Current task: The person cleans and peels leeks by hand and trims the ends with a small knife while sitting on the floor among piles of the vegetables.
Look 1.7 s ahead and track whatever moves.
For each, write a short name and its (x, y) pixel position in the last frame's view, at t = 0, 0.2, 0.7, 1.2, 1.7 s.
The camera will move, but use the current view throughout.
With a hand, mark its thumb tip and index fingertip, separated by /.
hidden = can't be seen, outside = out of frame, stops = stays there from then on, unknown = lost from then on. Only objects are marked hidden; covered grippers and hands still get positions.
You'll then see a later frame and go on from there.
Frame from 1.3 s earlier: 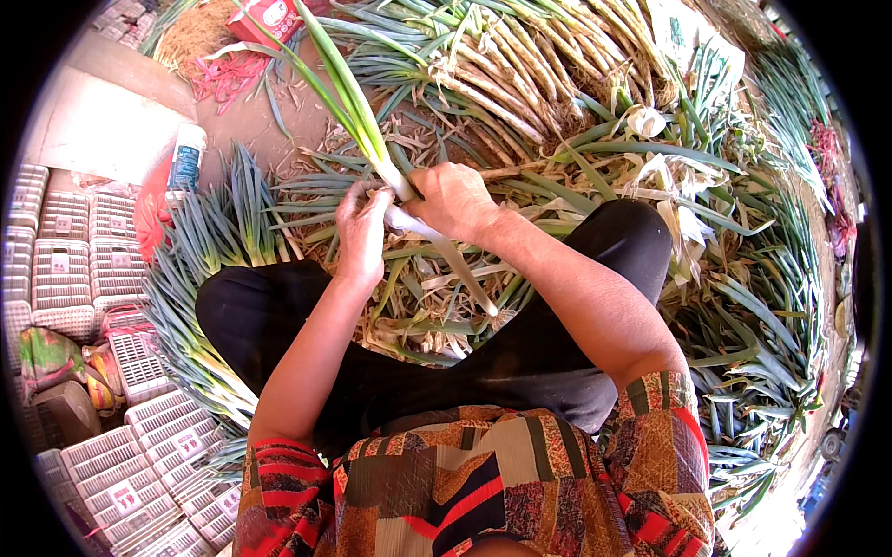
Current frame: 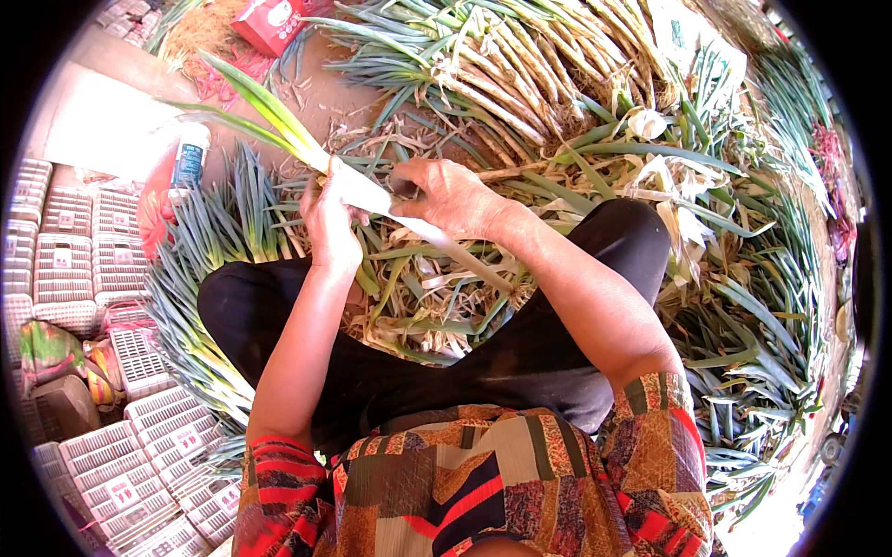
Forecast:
leek with white stalk and green leaves: (348, 182) (343, 176) (296, 212) (238, 246) (267, 188)
left hand: (330, 161)/(342, 163) (316, 154)/(334, 156) (189, 205)/(202, 194) (137, 245)/(152, 241) (245, 162)/(259, 161)
right hand: (399, 216)/(402, 197) (394, 222)/(405, 207) (470, 116)/(470, 127) (470, 125)/(469, 129) (297, 217)/(307, 191)

